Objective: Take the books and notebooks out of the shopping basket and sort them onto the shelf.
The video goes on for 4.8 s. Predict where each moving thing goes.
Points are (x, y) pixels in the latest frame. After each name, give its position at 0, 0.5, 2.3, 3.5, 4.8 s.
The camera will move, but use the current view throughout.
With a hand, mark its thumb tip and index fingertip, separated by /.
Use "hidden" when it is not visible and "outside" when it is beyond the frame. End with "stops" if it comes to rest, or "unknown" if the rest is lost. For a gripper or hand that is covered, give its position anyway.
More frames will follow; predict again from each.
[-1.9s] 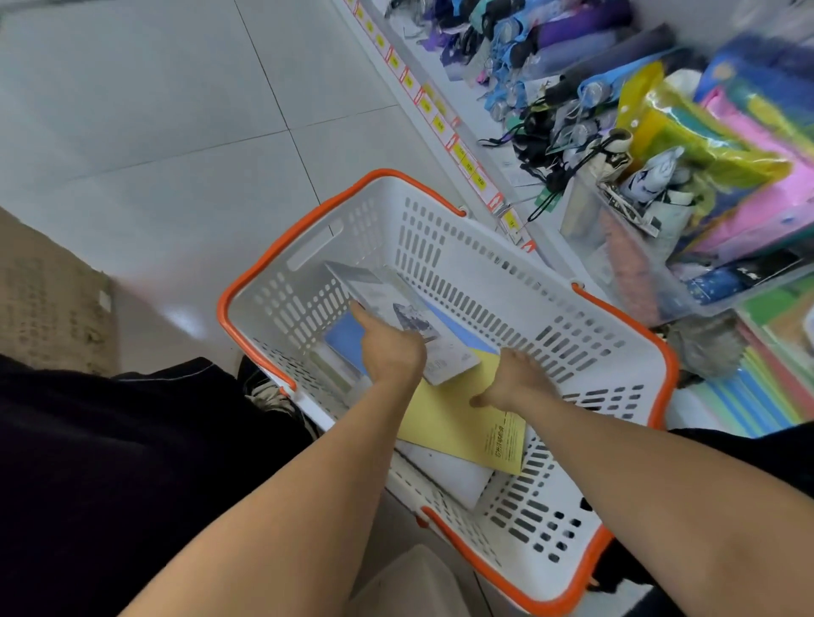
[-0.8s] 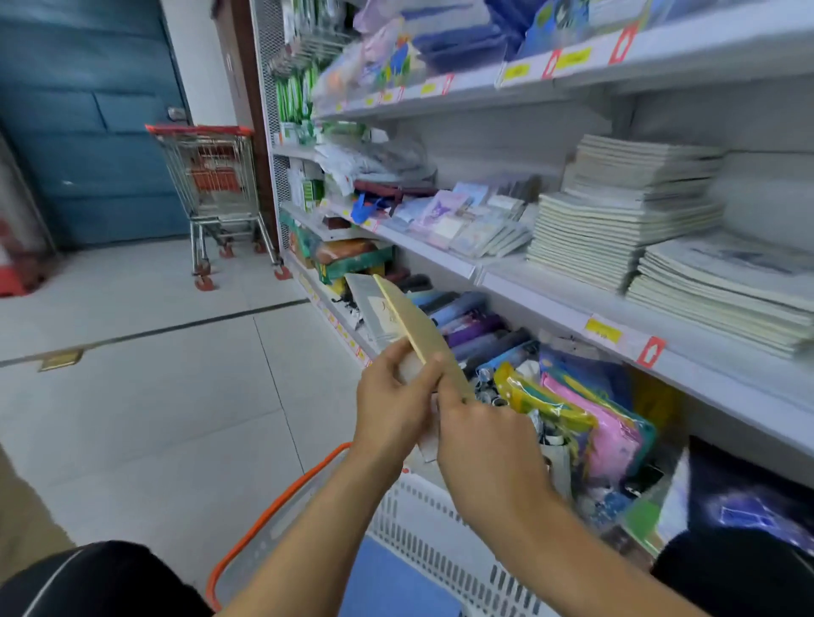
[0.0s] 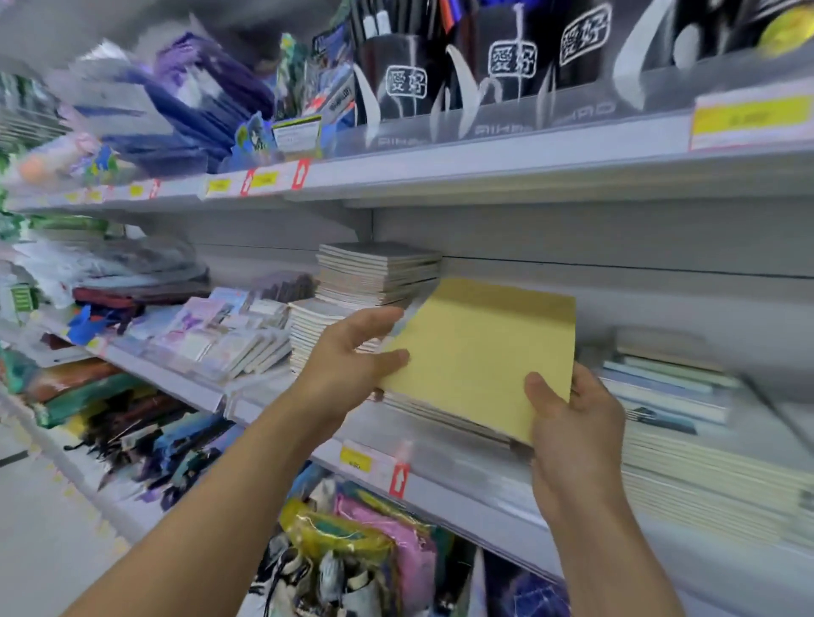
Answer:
yellow notebook: (483, 354) (478, 358) hidden hidden (428, 388)
left hand: (407, 349)/(403, 311) (420, 332)/(411, 333) outside outside outside
right hand: (526, 376)/(526, 359) (500, 363)/(507, 360) outside outside (252, 484)/(238, 490)

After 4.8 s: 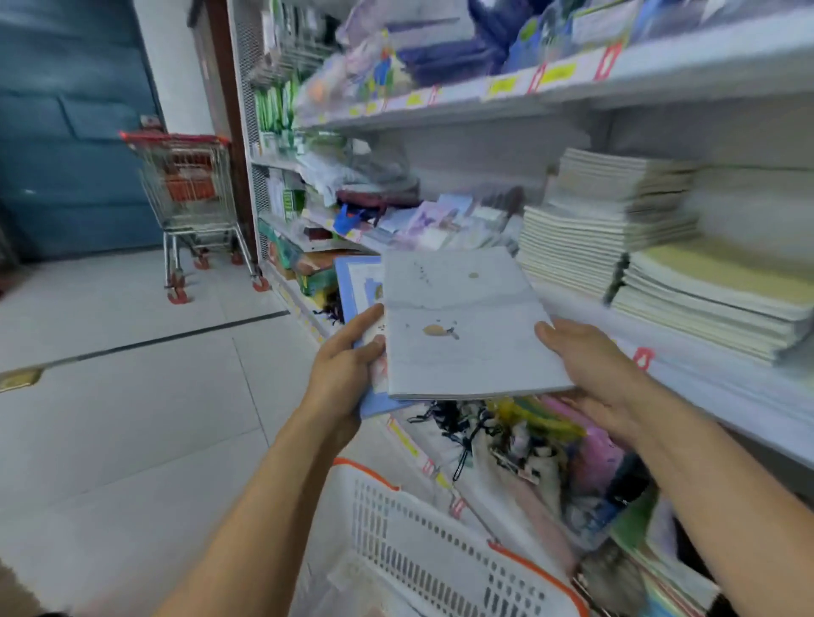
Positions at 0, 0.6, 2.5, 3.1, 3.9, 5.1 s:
white notebook with small drawing: (468, 324) (788, 253) hidden hidden hidden hidden
white notebook with pink picture: hidden hidden outside outside (309, 581) (732, 278)
grey-blue notebook: hidden hidden outside outside (349, 542) (780, 243)
left hand: (381, 339)/(386, 307) (699, 255)/(664, 245) outside (335, 607)/(343, 594) (331, 520)/(332, 486) (728, 226)/(680, 232)
right hand: (537, 325)/(519, 328) outside (415, 612)/(417, 614) outside (340, 511)/(359, 516) (767, 253)/(799, 252)

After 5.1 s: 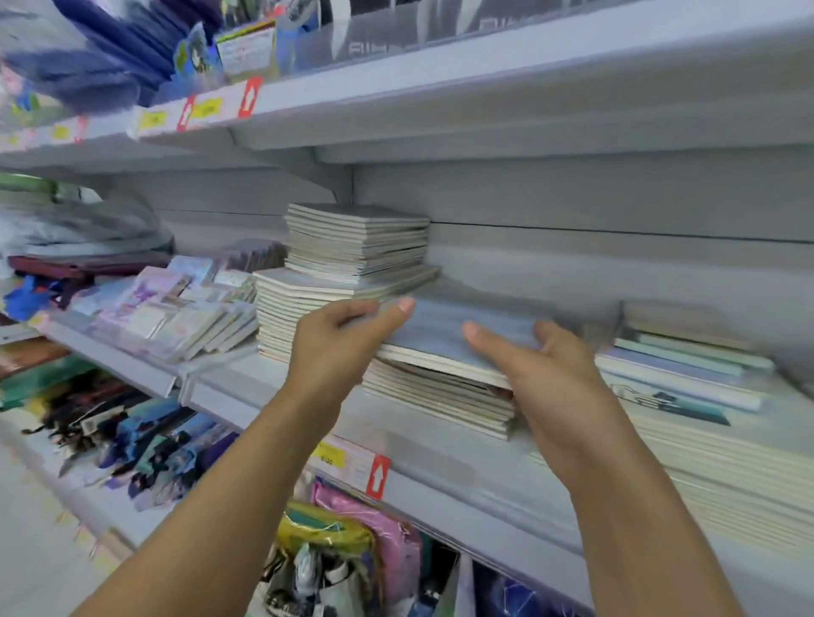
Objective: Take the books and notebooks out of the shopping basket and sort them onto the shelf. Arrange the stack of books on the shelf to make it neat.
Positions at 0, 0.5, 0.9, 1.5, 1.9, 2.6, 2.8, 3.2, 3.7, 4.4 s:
white notebook with pink picture: (439, 363) (449, 345) hidden hidden hidden hidden hidden hidden hidden hidden
grey-blue notebook: (460, 326) (470, 314) (418, 322) hidden hidden hidden hidden hidden hidden hidden
pale lilac illustrated notebook: hidden hidden hidden outside outside outside outside outside outside (387, 344)
white notebook with green spine: hidden hidden hidden hidden hidden outside outside outside outside (397, 268)
left hand: (421, 302)/(391, 305) (429, 335)/(386, 298) (351, 357)/(324, 335) outside outside outside outside outside outside (307, 242)/(330, 242)
right hand: (460, 332)/(485, 328) (465, 344)/(498, 356) (424, 323)/(449, 315) outside outside outside outside outside outside (481, 321)/(472, 304)

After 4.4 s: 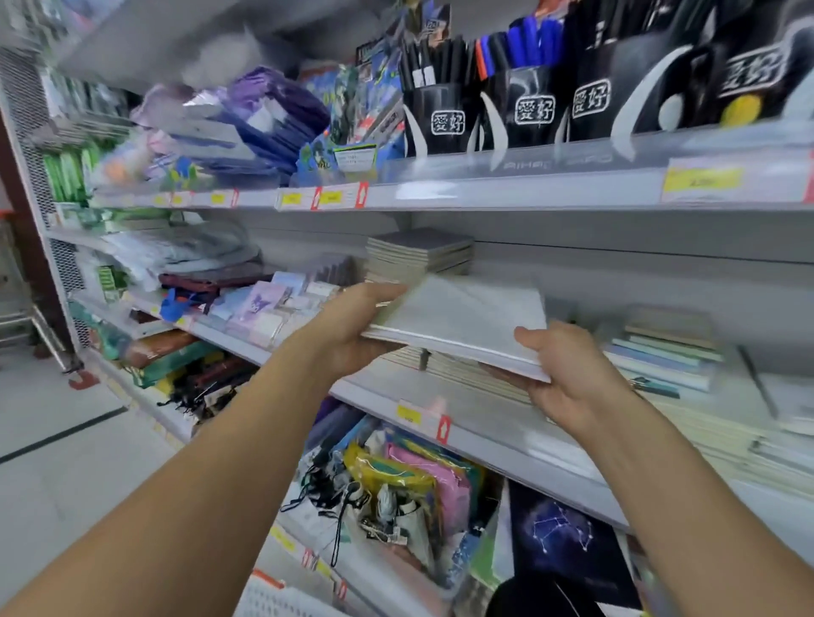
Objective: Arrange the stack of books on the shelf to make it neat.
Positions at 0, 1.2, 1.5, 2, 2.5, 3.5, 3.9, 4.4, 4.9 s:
white notebook with green spine: (464, 318) (493, 302) (488, 303) (491, 304) (498, 312) stops
stack of large notebooks: (473, 375) (490, 347) (487, 349) (489, 349) (498, 352) stops
left hand: (412, 295)/(423, 293) (446, 315)/(432, 303) (423, 322)/(432, 328) (431, 303)/(430, 326) (469, 367)/(456, 349) (481, 371)/(440, 368) (459, 379)/(446, 360) (463, 375)/(447, 357) (456, 372)/(443, 365)
right hand: (507, 335)/(503, 323) (546, 309)/(544, 318) (551, 317)/(538, 326) (548, 309)/(531, 335) (512, 389)/(527, 374) (542, 392)/(532, 388) (506, 403)/(521, 425) (528, 400)/(530, 373) (498, 404)/(519, 388)

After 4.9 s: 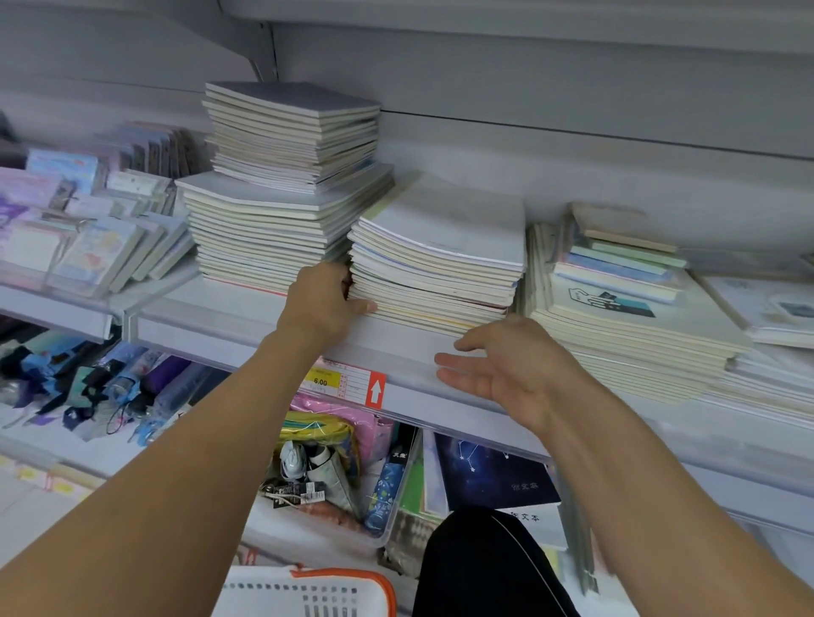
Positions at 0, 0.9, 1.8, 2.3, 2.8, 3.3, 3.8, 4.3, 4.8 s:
left hand: (376, 304)/(356, 296) (378, 309)/(352, 303) (389, 282)/(374, 266) (380, 270)/(360, 289) (387, 287)/(374, 267) (382, 282)/(367, 284) (375, 280)/(373, 273) (392, 285)/(382, 265) (398, 300)/(374, 276)
right hand: (451, 350)/(467, 322) (478, 348)/(470, 322) (477, 297)/(489, 313) (480, 306)/(490, 318) (474, 311)/(491, 311) (479, 309)/(482, 310) (485, 299)/(477, 300) (471, 310)/(480, 309) (468, 313)/(483, 318)

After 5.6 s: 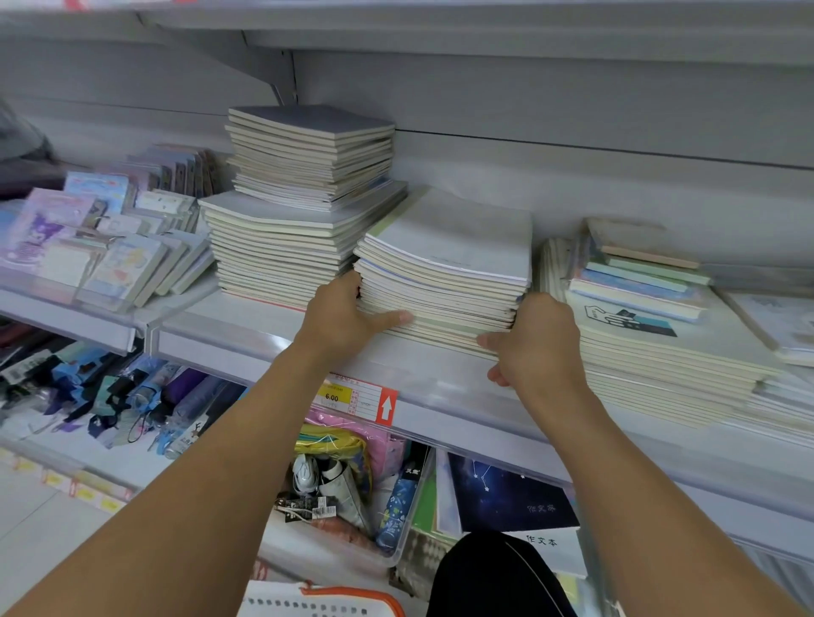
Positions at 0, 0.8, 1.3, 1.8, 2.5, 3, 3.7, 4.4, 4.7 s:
white notebook with green spine: (452, 234) (449, 235) (453, 231) (461, 229) (459, 228) (458, 231) (449, 234) (426, 231) (426, 231)
stack of large notebooks: (441, 289) (440, 289) (444, 288) (453, 285) (454, 284) (455, 287) (438, 291) (419, 276) (419, 276)
left hand: (409, 313)/(384, 301) (402, 286)/(388, 280) (402, 290)/(389, 278) (401, 229)/(355, 227) (376, 221)/(355, 230) (387, 231)/(362, 229) (383, 299)/(356, 309) (266, 296)/(213, 251) (259, 293)/(245, 264)
right hand: (474, 341)/(497, 340) (489, 313)/(503, 320) (503, 317)/(494, 308) (491, 318)/(492, 286) (565, 184)/(489, 225) (561, 191)/(494, 229) (497, 287)/(501, 307) (319, 316)/(336, 316) (328, 315)/(338, 321)

